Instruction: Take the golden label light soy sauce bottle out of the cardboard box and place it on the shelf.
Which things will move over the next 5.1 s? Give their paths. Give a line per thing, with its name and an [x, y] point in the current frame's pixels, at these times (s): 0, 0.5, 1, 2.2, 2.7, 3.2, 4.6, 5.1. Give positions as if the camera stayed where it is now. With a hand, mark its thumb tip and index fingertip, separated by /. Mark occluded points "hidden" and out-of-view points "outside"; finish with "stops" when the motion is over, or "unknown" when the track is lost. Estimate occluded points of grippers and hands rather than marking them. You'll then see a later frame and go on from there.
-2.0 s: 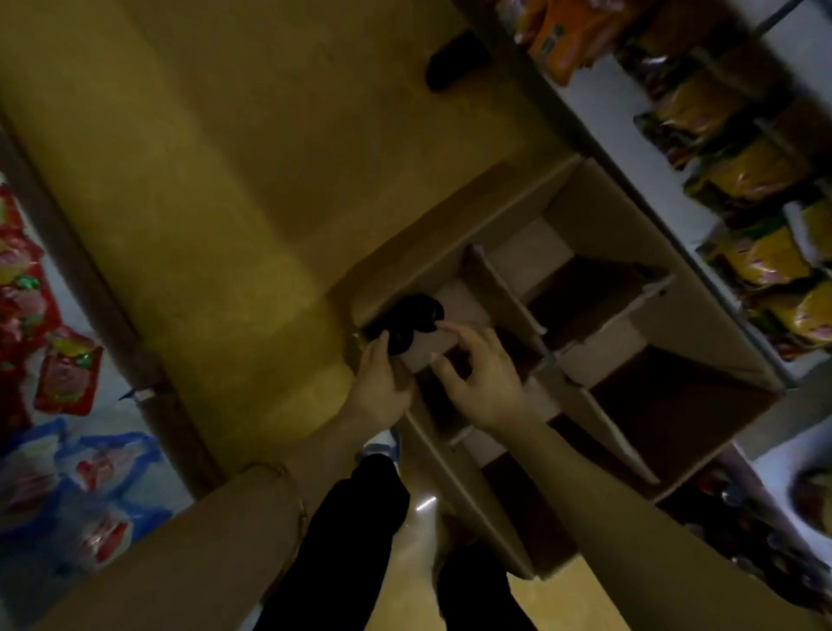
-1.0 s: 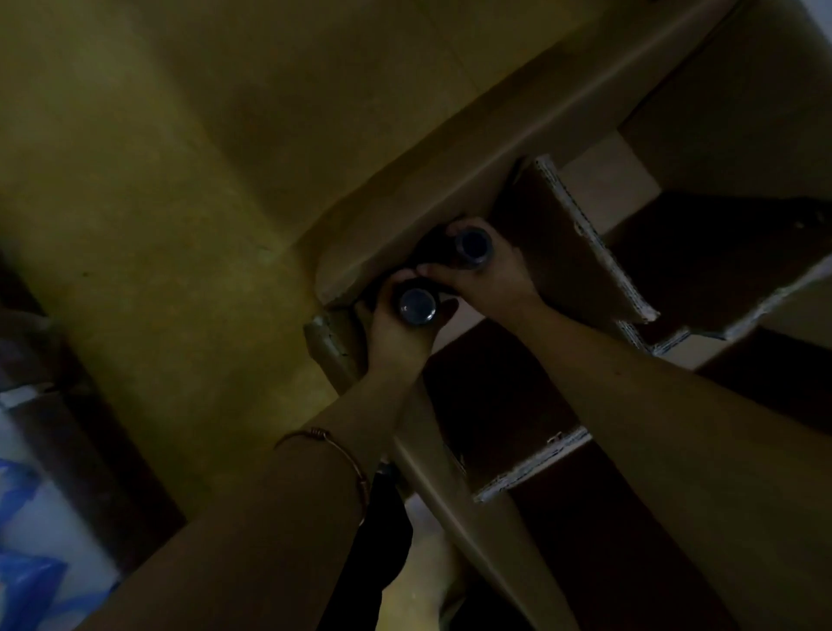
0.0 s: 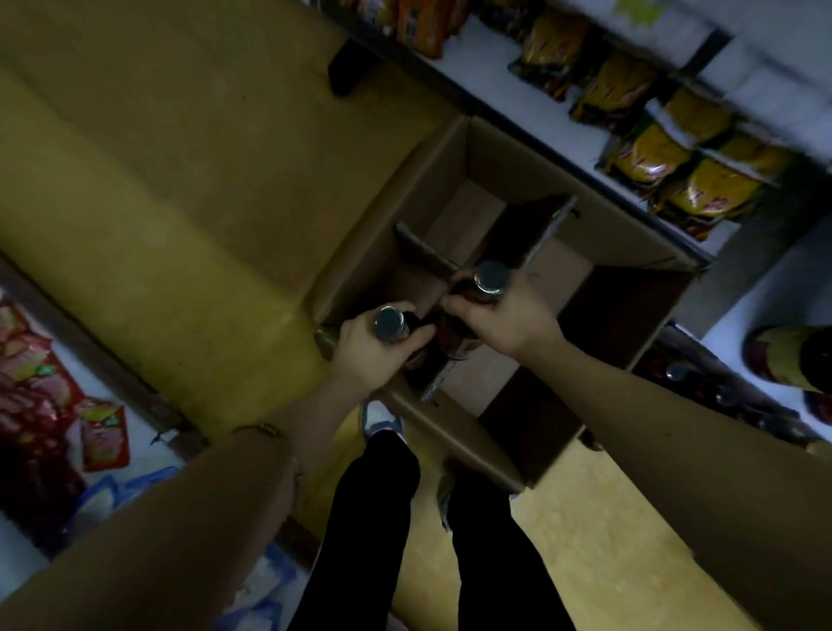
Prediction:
dark soy sauce bottle with red and white label: [404, 334] [740, 390] hidden hidden hidden hidden hidden hidden
left hand: [432, 329]/[417, 312] outside unknown

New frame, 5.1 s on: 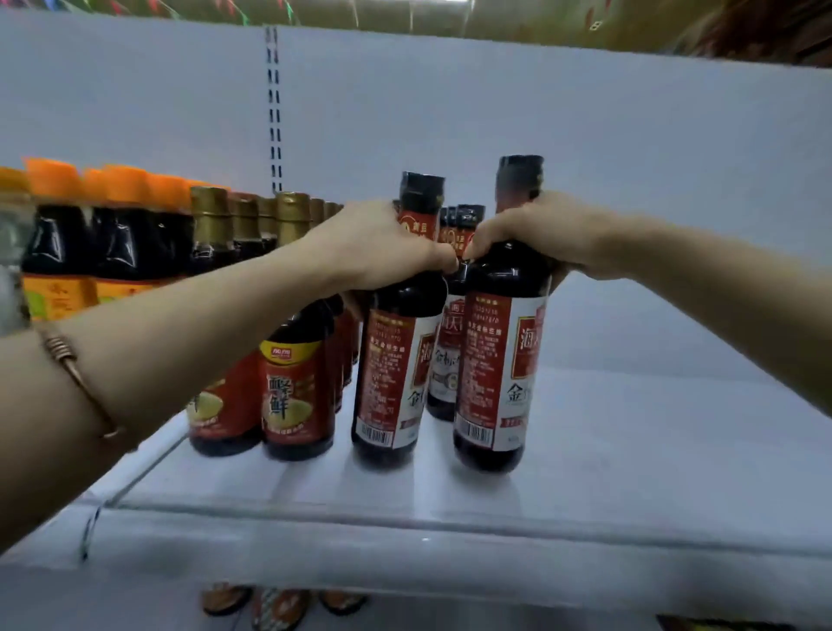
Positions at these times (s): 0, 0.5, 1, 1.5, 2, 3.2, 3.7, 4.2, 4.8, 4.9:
dark soy sauce bottle with red and white label: [503, 332] [481, 339] [485, 343] [483, 347] [483, 350] [469, 343] [468, 339] stops
left hand: [463, 251]/[433, 255] [451, 241]/[406, 292] [451, 389]/[385, 317] [436, 401]/[377, 330] [433, 399]/[409, 332] [403, 409]/[386, 349] [398, 404]/[384, 354] [400, 406]/[375, 355] [465, 515]/[464, 475] [457, 612]/[470, 581]
right hand: [462, 249]/[471, 256] [447, 272]/[451, 281] [473, 250]/[448, 281] [486, 274]/[456, 288] [444, 375]/[473, 351] [442, 426]/[468, 373] [444, 421]/[464, 372] [443, 423]/[472, 373] [547, 493]/[536, 452] [535, 585]/[521, 545]

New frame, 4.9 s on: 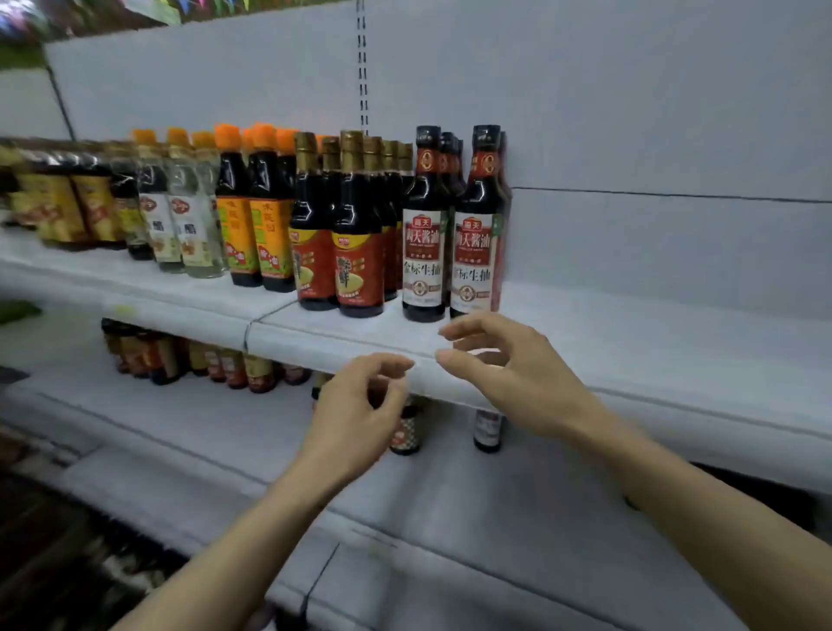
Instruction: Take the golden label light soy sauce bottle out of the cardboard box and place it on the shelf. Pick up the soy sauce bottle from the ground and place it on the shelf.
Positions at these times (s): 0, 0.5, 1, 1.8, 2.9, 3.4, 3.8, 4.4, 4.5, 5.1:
left hand: [405, 375]/[415, 361] [84, 595]/[106, 570] outside outside outside outside outside outside outside outside
right hand: [435, 350]/[436, 333] [108, 534]/[121, 504] outside outside outside outside outside outside outside outside

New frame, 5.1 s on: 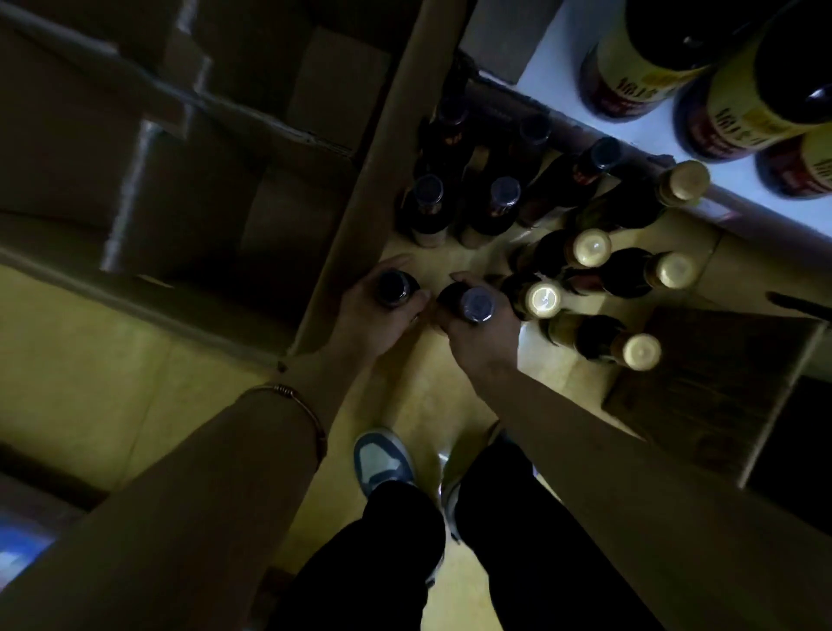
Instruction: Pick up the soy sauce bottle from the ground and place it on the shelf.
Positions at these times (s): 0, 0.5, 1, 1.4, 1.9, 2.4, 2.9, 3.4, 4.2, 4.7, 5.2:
left hand: [425, 291]/[408, 261] [663, 561]/[547, 440] unknown
right hand: [426, 307]/[449, 276] [815, 630]/[796, 458] unknown

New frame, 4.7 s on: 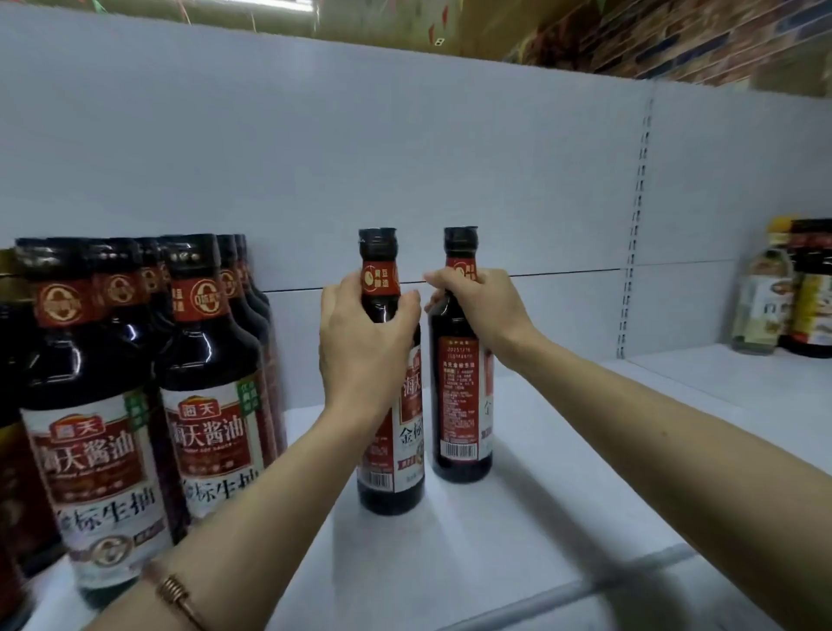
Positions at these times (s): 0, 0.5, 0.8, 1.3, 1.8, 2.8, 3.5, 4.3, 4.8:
dark soy sauce bottle with red and white label: [389, 384] [370, 345] [368, 343] [357, 340] [335, 336] [335, 332] [399, 332] hidden hidden
dark soy sauce bottle with red and white label: [462, 368] [421, 343] [413, 337] [401, 337] [375, 334] [381, 332] [452, 323] hidden hidden
left hand: [410, 283]/[390, 280] [375, 272]/[337, 264] [368, 269]/[342, 266] [377, 352]/[310, 309] [348, 347]/[300, 321] [348, 346]/[292, 321] [384, 396]/[372, 371] unknown
right hand: [427, 268]/[430, 303] [400, 263]/[400, 288] [388, 269]/[395, 278] [392, 375]/[396, 332] [358, 366]/[382, 325] [364, 364]/[391, 322] [429, 366]/[419, 352] unknown

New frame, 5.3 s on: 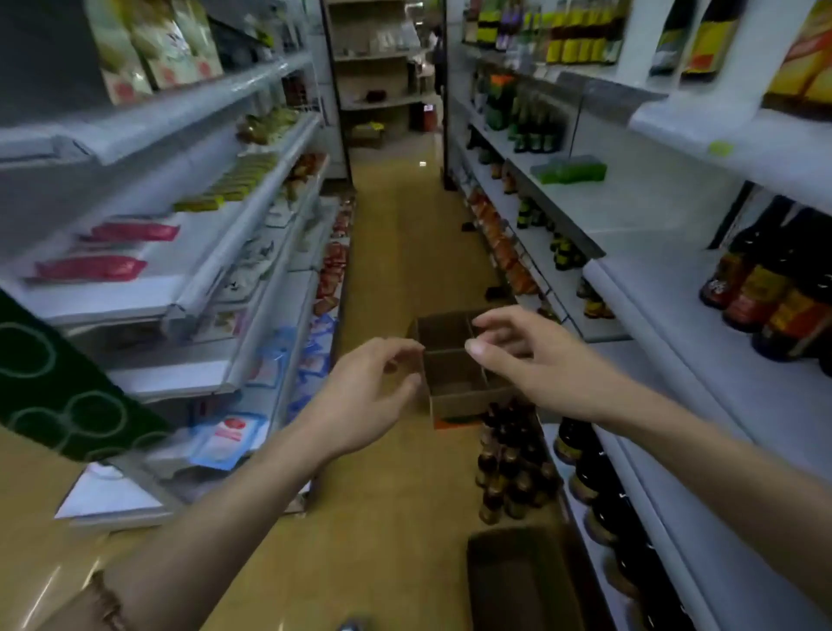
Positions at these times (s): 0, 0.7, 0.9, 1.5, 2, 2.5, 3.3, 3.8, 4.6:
dark soy sauce bottle with red and white label: hidden hidden hidden [496, 398] [496, 398] [493, 411] [483, 405] [489, 350] [502, 222]
dark soy sauce bottle with red and white label: hidden hidden hidden [507, 422] [507, 422] [504, 427] [499, 423] [504, 376] [518, 236]
left hand: [421, 372]/[428, 343] [442, 302]/[452, 295] [465, 308]/[475, 303] [498, 357]/[508, 353] [488, 405]/[501, 399] [489, 421]/[498, 419] [487, 418]/[492, 415] [494, 363]/[498, 364] [520, 224]/[527, 243]
right hand: [464, 339]/[467, 318] [466, 275]/[479, 275] [487, 295]/[499, 295] [514, 352]/[525, 355] [499, 406]/[515, 409] [494, 422]/[507, 423] [492, 416]/[498, 416] [501, 371]/[505, 368] [529, 226]/[527, 220]

